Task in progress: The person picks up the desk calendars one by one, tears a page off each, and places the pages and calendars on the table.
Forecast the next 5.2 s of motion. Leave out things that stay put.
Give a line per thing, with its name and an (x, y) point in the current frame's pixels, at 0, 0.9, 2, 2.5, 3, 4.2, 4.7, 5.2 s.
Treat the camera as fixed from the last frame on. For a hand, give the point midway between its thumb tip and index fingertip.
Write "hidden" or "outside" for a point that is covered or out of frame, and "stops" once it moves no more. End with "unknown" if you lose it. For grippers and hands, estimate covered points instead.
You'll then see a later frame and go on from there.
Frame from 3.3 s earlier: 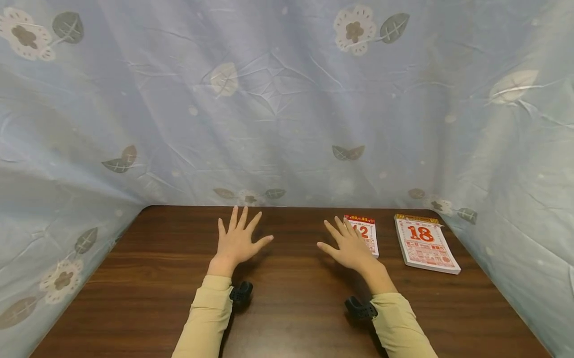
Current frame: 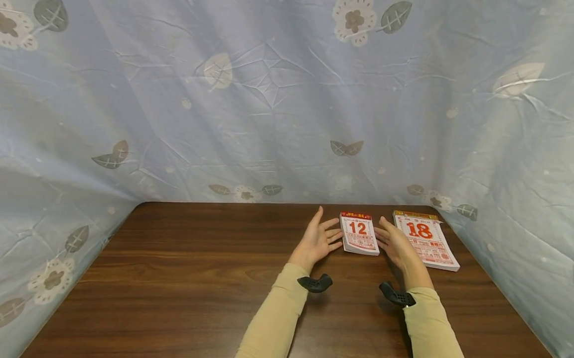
small red-topped tear-off calendar: (359, 233) (359, 231) (353, 227) (343, 230) (333, 230) (312, 232) (304, 234) (302, 236)
left hand: (330, 213) (334, 216) (333, 219) (323, 223) (313, 224) (292, 226) (285, 230) (283, 231)

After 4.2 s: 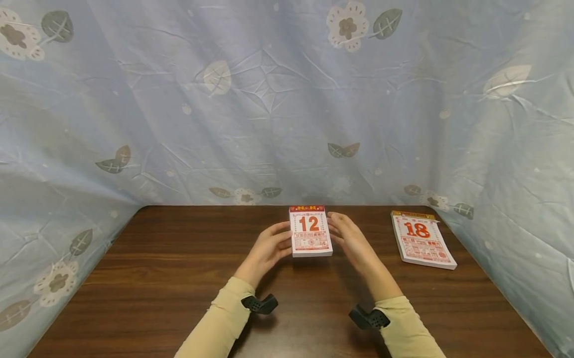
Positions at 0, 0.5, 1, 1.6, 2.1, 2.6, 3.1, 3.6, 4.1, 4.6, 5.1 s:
small red-topped tear-off calendar: (309, 231) (302, 233) (301, 235) (297, 232) (297, 232) (298, 233) (298, 233) stops
left hand: (291, 227) (284, 231) (283, 232) (278, 229) (280, 230) (280, 230) (280, 230) (281, 231) (282, 231) stops
right hand: (329, 214) (321, 219) (316, 222) (302, 229) (292, 243) (291, 247) (291, 248) (293, 249) stops

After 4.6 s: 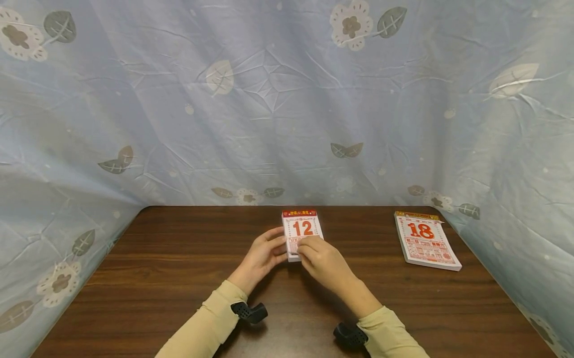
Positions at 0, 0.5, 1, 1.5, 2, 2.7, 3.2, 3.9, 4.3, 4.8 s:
calendar page with red 12: hidden hidden (306, 233) (307, 233) (307, 231) (310, 230) (312, 231) (313, 229) stops
right hand: (298, 250) (299, 250) (303, 244) (304, 242) (309, 237) (319, 231) (322, 233) (323, 233) stops

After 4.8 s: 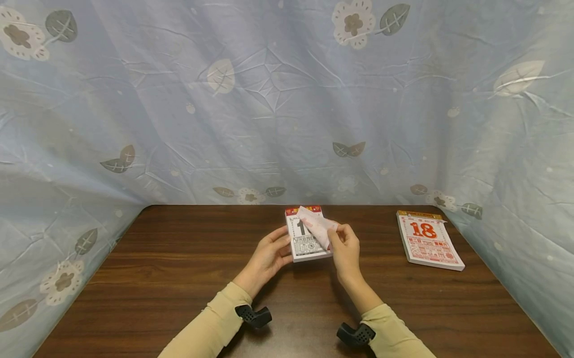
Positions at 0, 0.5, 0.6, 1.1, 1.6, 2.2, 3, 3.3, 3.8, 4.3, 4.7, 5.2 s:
calendar page with red 12: (318, 227) (319, 226) (319, 226) (322, 224) (322, 223) (324, 222) (327, 221) (328, 221) (331, 220) (332, 220) stops
right hand: (329, 231) (330, 231) (330, 231) (333, 229) (333, 229) (335, 229) (337, 227) (338, 226) (341, 225) (343, 224) (345, 225) (348, 225)

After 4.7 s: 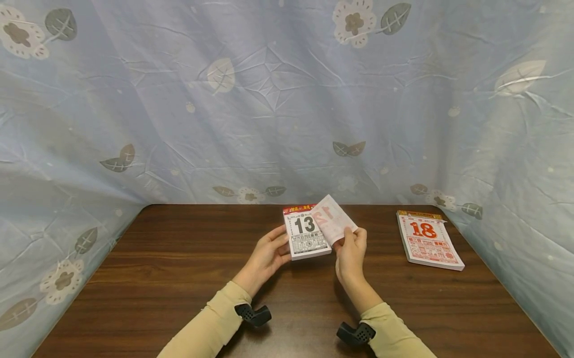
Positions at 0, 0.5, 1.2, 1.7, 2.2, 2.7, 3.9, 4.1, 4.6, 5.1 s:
small red-topped tear-off calendar: (306, 232) (307, 231) (306, 231) (304, 230) (304, 230) (304, 229) (303, 229) (303, 229) (301, 227) (296, 221)
left hand: (289, 230) (289, 230) (288, 229) (287, 228) (287, 228) (287, 228) (287, 227) (287, 227) (284, 226) (278, 221)

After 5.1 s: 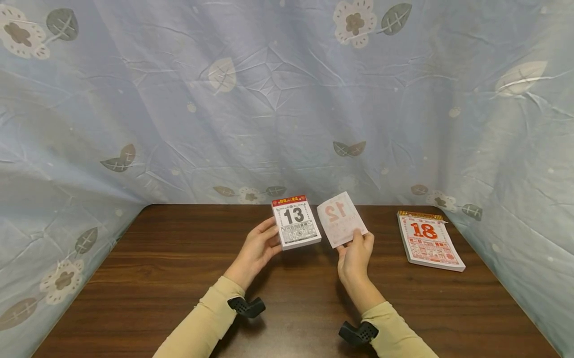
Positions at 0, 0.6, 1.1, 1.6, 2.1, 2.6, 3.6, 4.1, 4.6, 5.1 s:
small red-topped tear-off calendar: (296, 221) (285, 217) (277, 214) (261, 211) (248, 211) (235, 211) (217, 217) (209, 221) (202, 225) (198, 229)
calendar page with red 12: (342, 219) (339, 218) (335, 217) (332, 219) (328, 219) (324, 220) (304, 215) (293, 212) (289, 220) (279, 212)
left hand: (279, 221) (268, 216) (258, 212) (243, 209) (231, 209) (219, 208) (203, 212) (195, 216) (188, 220) (186, 224)
right hand: (357, 225) (355, 223) (351, 221) (347, 219) (343, 217) (338, 218) (318, 213) (303, 211) (293, 211) (286, 211)

